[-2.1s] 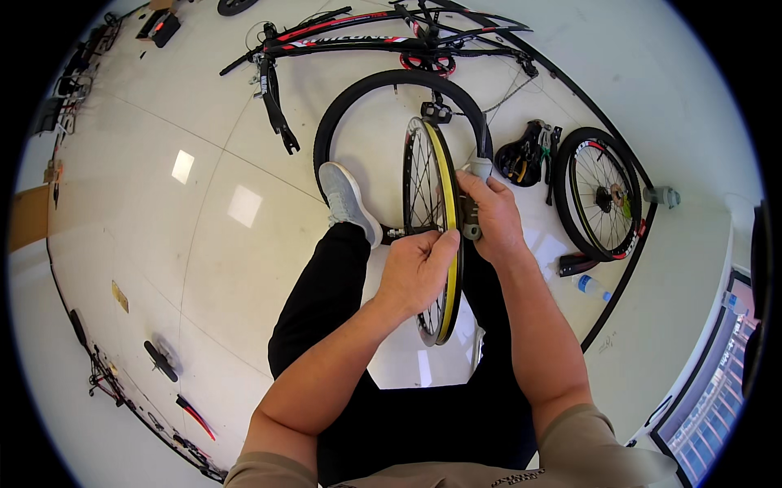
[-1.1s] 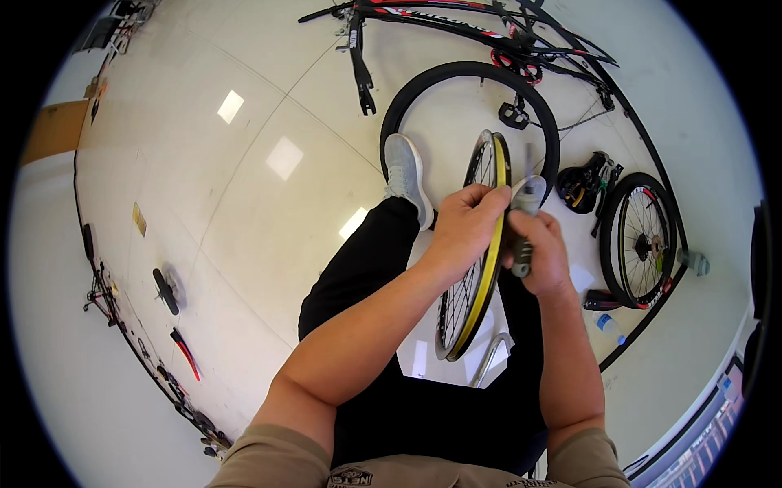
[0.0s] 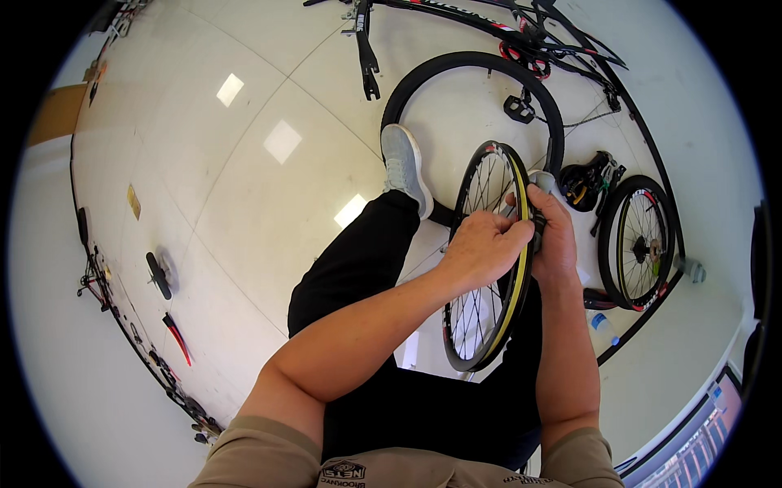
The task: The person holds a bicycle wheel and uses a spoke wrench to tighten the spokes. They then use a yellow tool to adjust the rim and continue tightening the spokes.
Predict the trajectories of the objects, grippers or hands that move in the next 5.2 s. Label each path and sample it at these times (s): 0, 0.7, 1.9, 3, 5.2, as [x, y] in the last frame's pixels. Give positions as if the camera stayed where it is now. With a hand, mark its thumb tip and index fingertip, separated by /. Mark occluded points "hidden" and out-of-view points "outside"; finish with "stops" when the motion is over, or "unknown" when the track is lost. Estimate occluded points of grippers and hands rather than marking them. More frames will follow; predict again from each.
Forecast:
bicycle wheel with yellow rim tape: [487, 254] [486, 259] [493, 190] [502, 201] [503, 215]
gray-handled screwdriver: [541, 195] [502, 194] [493, 222] [550, 200] [548, 206]
left hand: [525, 229]/[511, 255] [454, 161]/[459, 167] [474, 156]/[505, 171] [508, 211]/[511, 221] [520, 211]/[515, 217]
right hand: [539, 186]/[523, 189] [482, 197]/[477, 197] [473, 232]/[506, 194] [535, 180]/[526, 190] [541, 179]/[524, 189]

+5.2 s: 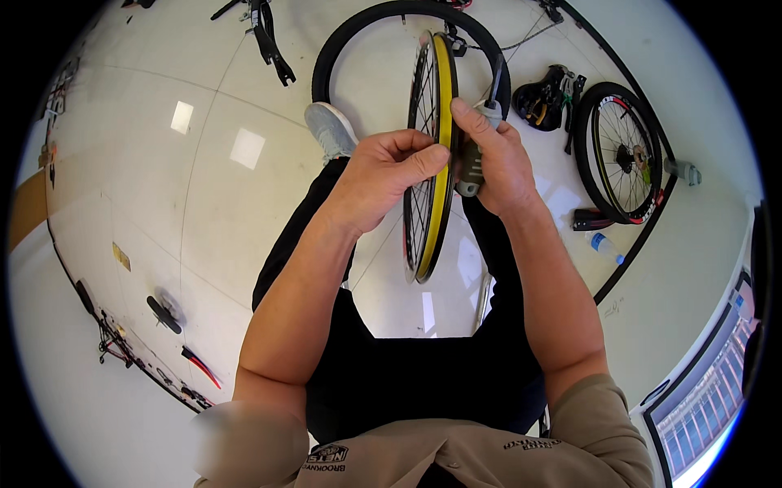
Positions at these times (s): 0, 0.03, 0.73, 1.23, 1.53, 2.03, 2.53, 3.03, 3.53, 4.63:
bicycle wheel with yellow rim tape: [430, 156] [429, 153] [420, 158] [406, 182] [413, 191] [430, 155] [400, 164] [406, 128] [405, 132] [406, 135]
gray-handled screwdriver: [481, 132] [483, 130] [465, 139] [432, 196] [493, 128] [477, 137] [440, 167] [433, 179] [426, 178] [427, 185]
left hand: [445, 147]/[446, 154] [446, 147]/[446, 154] [415, 138]/[416, 155] [411, 120]/[420, 134] [434, 159]/[431, 171] [435, 240]/[433, 224] [376, 99]/[403, 114] [388, 111]/[419, 123] [388, 110]/[413, 122] [390, 117]/[412, 125]
right hand: [461, 105]/[449, 122] [461, 105]/[450, 122] [432, 134]/[430, 146] [418, 238]/[424, 224] [468, 112]/[460, 130] [445, 130]/[437, 137] [402, 181]/[407, 184] [402, 217]/[414, 208] [398, 213]/[412, 205] [403, 225]/[410, 207]

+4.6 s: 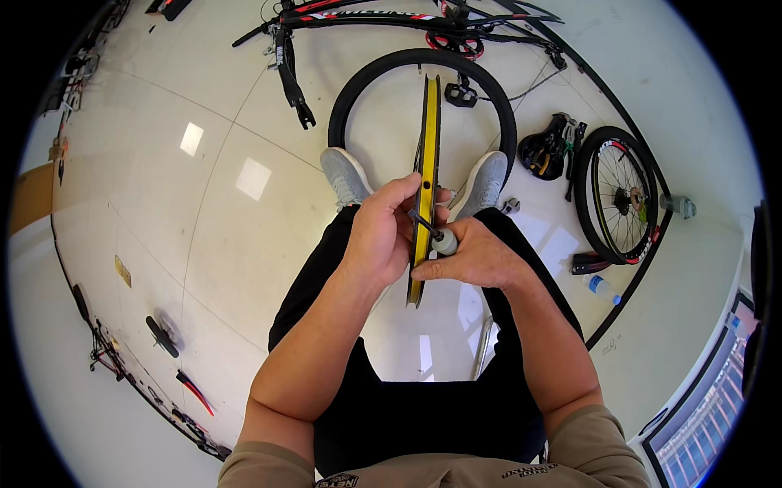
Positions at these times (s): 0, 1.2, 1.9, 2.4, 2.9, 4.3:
gray-handled screwdriver: [442, 240] [474, 178] [525, 185] [513, 200] [457, 183] [483, 221]
left hand: [413, 176]/[431, 184] [403, 167]/[430, 181] [408, 169]/[439, 185] [413, 172]/[449, 185] [413, 172]/[450, 180] [421, 180]/[442, 192]
right hand: [419, 278]/[425, 260] [479, 198]/[474, 175] [528, 202]/[557, 150] [506, 222]/[542, 159] [514, 217]/[530, 158] [461, 236]/[484, 184]

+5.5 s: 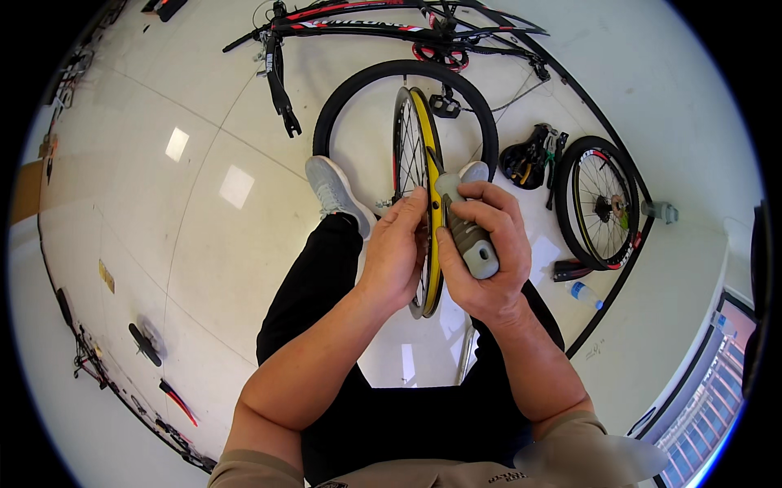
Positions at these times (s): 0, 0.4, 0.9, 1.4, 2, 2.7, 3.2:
bicycle wheel with yellow rim tape: [419, 203] [414, 206] [409, 243] [403, 280] [409, 309] stops
gray-handled screwdriver: [459, 217] [459, 268] [474, 333] [450, 372] [452, 344] [446, 329] [449, 344]
left hand: [412, 190]/[441, 196] [407, 181]/[431, 194] [407, 232]/[428, 234] [408, 295]/[409, 274] [433, 317]/[431, 296] [436, 318]/[438, 295] [447, 309]/[443, 290]
right hand: [451, 232]/[466, 205] [447, 278]/[464, 261] [494, 358]/[496, 335] [440, 380]/[449, 357] [439, 355]/[456, 328] [443, 341]/[452, 315] [445, 355]/[453, 331]

